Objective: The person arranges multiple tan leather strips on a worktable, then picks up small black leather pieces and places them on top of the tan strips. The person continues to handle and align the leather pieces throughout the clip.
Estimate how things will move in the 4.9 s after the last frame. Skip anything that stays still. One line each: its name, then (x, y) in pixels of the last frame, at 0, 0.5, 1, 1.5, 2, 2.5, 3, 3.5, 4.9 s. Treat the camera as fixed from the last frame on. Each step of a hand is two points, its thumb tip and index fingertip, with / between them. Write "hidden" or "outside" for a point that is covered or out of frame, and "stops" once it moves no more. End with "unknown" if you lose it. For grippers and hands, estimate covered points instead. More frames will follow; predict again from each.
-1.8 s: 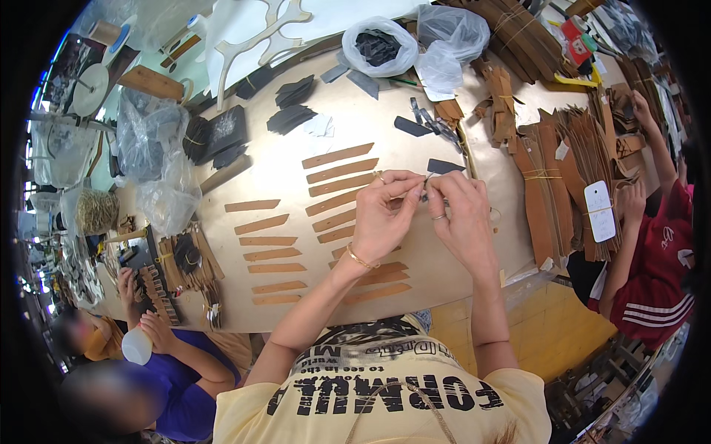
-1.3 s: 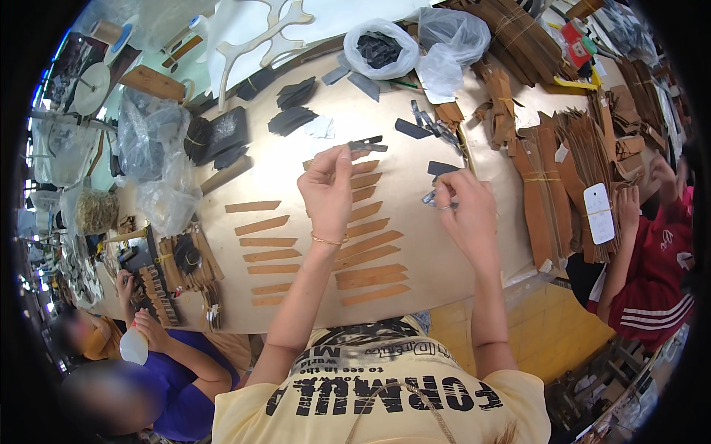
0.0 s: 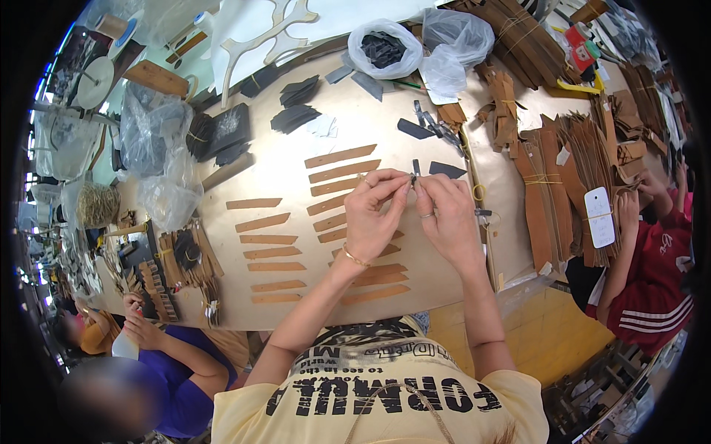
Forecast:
small black leather strip: (416, 170) (416, 170) (377, 137) hidden hidden hidden hidden hidden hidden
left hand: (405, 188)/(407, 176) (407, 187)/(411, 175) (366, 147)/(369, 144) (414, 178)/(412, 166) (374, 207)/(372, 197) (185, 258)/(172, 253) (164, 257)/(165, 251) (162, 256)/(164, 251) (412, 192)/(414, 187)
right hand: (420, 191)/(420, 185) (421, 191)/(422, 184) (456, 186)/(455, 179) (451, 190)/(462, 177) (460, 195)/(469, 193) (460, 192)/(468, 191) (462, 193)/(470, 191) (464, 193)/(471, 191) (441, 209)/(447, 202)

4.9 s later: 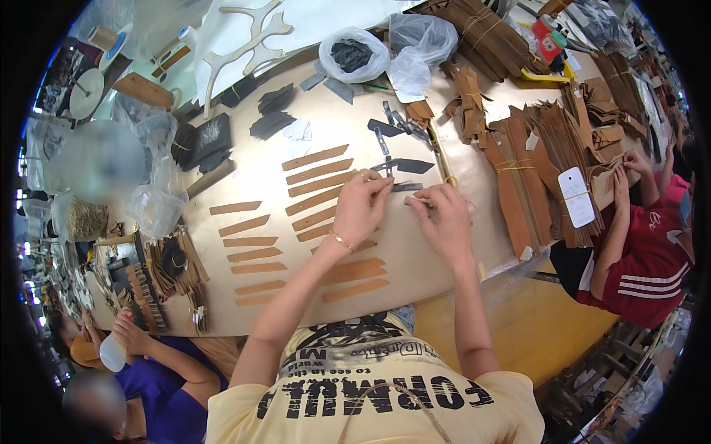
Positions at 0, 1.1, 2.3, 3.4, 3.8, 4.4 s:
small black leather strip: hidden (415, 185) (411, 183) (403, 179) (343, 152) (410, 186)
small black leather strip: hidden hidden hidden hidden (426, 188) (411, 181)
left hand: (386, 188)/(387, 184) (400, 201)/(405, 189) (399, 203)/(403, 190) (395, 201)/(400, 187) (326, 166)/(330, 158) (401, 202)/(406, 187)

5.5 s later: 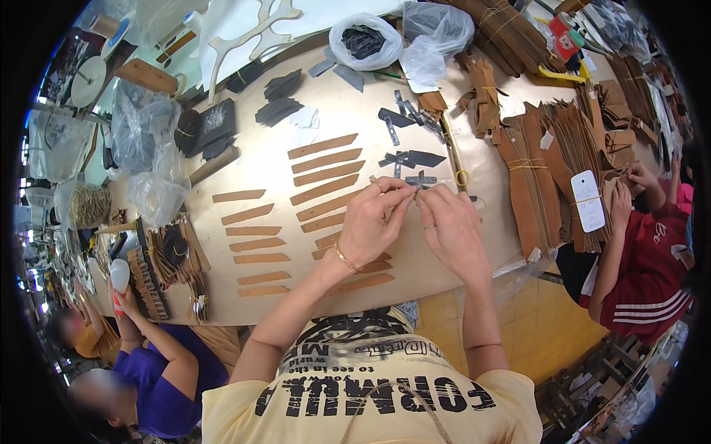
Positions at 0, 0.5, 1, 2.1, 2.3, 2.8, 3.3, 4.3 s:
small black leather strip: (421, 181) (420, 190) (419, 191) (430, 201) (426, 201) (426, 196) (435, 205) (385, 170)
left hand: (405, 202)/(412, 189) (410, 200)/(413, 192) (405, 198)/(412, 191) (422, 209)/(426, 197) (414, 204)/(421, 197) (398, 200)/(399, 185) (414, 206)/(417, 201) (370, 177)/(375, 171)
right hand: (424, 205)/(423, 197) (422, 202)/(425, 201) (424, 205)/(423, 199) (434, 209)/(434, 206) (427, 214)/(430, 209) (429, 201)/(437, 194) (441, 202)/(447, 199) (448, 219)/(450, 215)

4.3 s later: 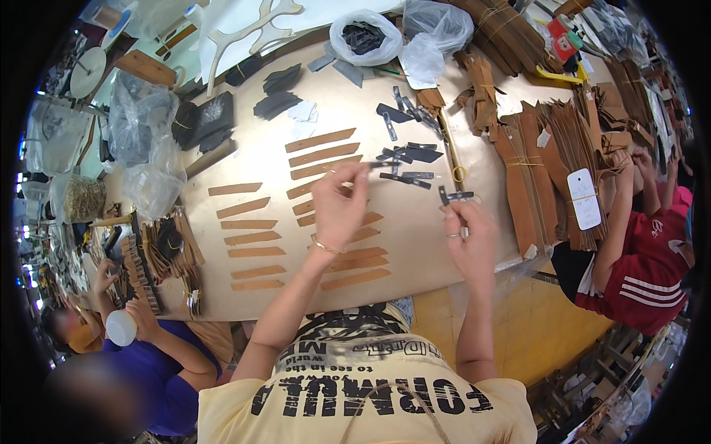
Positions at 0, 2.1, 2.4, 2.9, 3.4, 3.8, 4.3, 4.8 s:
small black leather strip: hidden hidden hidden (411, 197) (417, 211) stops
left hand: (367, 171)/(372, 165) (407, 202)/(413, 189) (405, 202)/(413, 191) (401, 198)/(404, 194) (404, 207)/(403, 202) (369, 182)/(372, 173) (400, 197)/(401, 187) (412, 199)/(416, 183)
right hand: (445, 214)/(446, 210) (418, 206)/(421, 199) (421, 206)/(422, 200) (420, 209)/(420, 205) (433, 220)/(440, 219) (431, 183)/(438, 170) (434, 178)/(438, 173) (446, 192)/(454, 189)

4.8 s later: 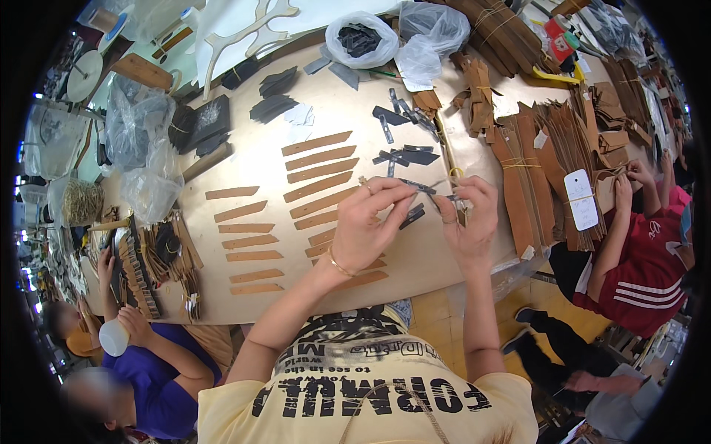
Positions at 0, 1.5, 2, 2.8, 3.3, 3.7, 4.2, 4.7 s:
small black leather strip: (452, 198) (424, 194) (399, 200) (369, 294) (357, 309) (328, 316) (337, 286) (337, 285)
left hand: (409, 202)/(412, 186) (410, 201)/(417, 190) (374, 206)/(378, 202) (342, 304)/(350, 297) (337, 316)/(343, 311) (326, 315)/(323, 300) (333, 291)/(332, 286) (333, 289)/(333, 288)
right hand: (443, 195)/(451, 191) (429, 207)/(431, 199) (427, 210)/(434, 198) (484, 269)/(485, 264) (500, 279)/(513, 268) (350, 315)/(351, 290) (354, 288)/(354, 279) (355, 284)/(369, 268)

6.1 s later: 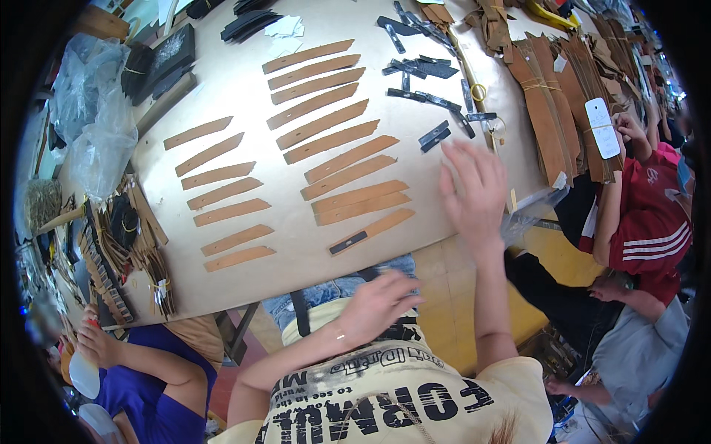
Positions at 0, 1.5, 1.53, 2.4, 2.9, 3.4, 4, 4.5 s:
small black leather strip: (437, 140) (380, 228) (374, 233) (344, 221) (342, 219) stops
small black leather strip: (433, 132) (433, 132) (433, 132) (433, 132) (433, 132) (433, 132) (433, 132) (413, 176)
left hand: (415, 298)/(419, 282) (355, 233)/(358, 227) (351, 238)/(353, 231) (334, 231)/(328, 232) (331, 229)/(325, 231) (332, 225)/(326, 228) (321, 248)/(330, 217) (325, 245)/(325, 215)
right hand: (450, 168)/(441, 150) (423, 204)/(437, 162) (409, 217)/(421, 181) (355, 221)/(368, 216) (353, 218)/(364, 214) (354, 218)/(364, 212) (397, 214)/(404, 189) (431, 182)/(433, 176)

